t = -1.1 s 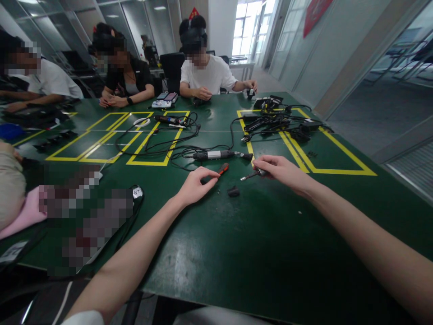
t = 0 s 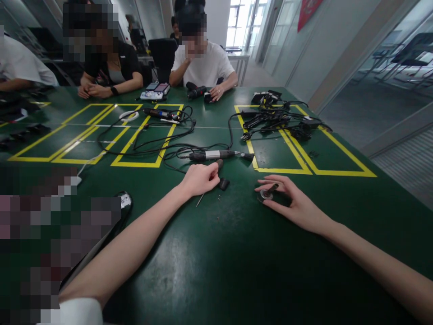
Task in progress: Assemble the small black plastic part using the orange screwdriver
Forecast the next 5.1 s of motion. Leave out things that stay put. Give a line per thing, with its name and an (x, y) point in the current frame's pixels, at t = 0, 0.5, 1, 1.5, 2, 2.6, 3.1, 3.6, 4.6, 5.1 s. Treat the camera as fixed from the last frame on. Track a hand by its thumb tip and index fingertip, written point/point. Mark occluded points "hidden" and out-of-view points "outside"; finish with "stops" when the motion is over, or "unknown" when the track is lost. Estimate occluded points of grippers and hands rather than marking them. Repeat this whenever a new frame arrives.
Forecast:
black plastic part with ring and cable: (267, 190) hidden hidden hidden hidden hidden (421, 221) stops
small black plastic cover: (224, 184) (225, 184) (229, 188) (334, 190) hidden hidden hidden (347, 201) stops
right hand: (263, 201)/(261, 180) (236, 184)/(222, 184) (221, 197)/(213, 181) (313, 185)/(317, 177) (374, 209)/(382, 206) (368, 207)/(374, 202) (326, 188)/(328, 189) (209, 212)/(207, 205) (322, 201)/(317, 201) (214, 198)/(210, 200)

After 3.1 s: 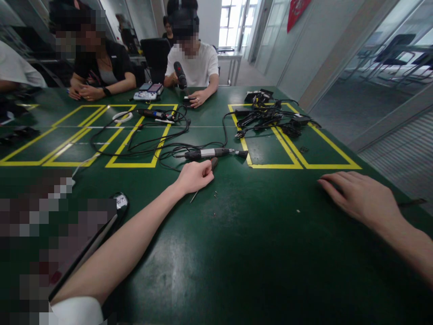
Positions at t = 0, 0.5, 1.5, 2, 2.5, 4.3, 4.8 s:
black plastic part with ring and cable: (405, 205) (405, 205) (405, 205) (405, 205) (405, 205) (387, 207) (387, 207)
small black plastic cover: hidden (335, 192) (335, 192) (335, 192) hidden (395, 205) (393, 203)
right hand: (317, 181)/(319, 182) (207, 209)/(204, 203) (314, 194)/(309, 195) (211, 195)/(207, 198) (291, 188)/(280, 189) (382, 205)/(406, 204) (377, 208)/(400, 205)

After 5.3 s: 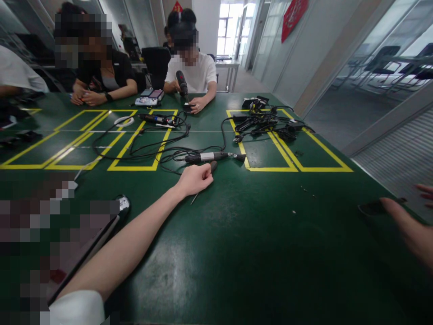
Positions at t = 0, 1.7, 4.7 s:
right hand: (380, 198)/(401, 176) (392, 205)/(395, 206) (363, 203)/(373, 189)

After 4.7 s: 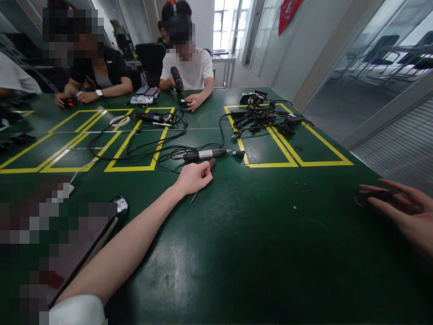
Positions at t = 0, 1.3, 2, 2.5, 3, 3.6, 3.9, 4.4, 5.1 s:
small black plastic cover: (380, 194) (382, 194) (376, 197) (371, 198) (373, 197) (375, 195) stops
right hand: (365, 196)/(374, 182) (310, 185)/(308, 184) unknown

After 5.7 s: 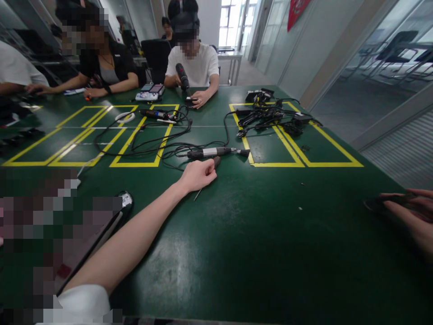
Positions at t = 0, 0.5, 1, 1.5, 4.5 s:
black plastic part with ring and cable: (382, 202) (377, 200) (375, 200) hidden (371, 201)
right hand: (369, 194)/(407, 198) (365, 199)/(394, 195) (358, 198)/(384, 190) unknown

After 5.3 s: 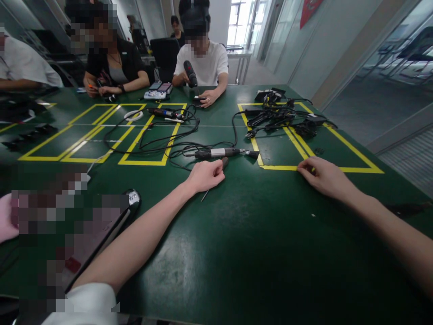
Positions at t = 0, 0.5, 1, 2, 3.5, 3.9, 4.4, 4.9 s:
black plastic part with ring and cable: (405, 210) (405, 210) (399, 210) (391, 211) (387, 210) stops
small black plastic cover: (408, 209) hidden hidden (392, 209) (389, 207) stops
right hand: (298, 169)/(299, 171) (367, 190)/(362, 187) unknown

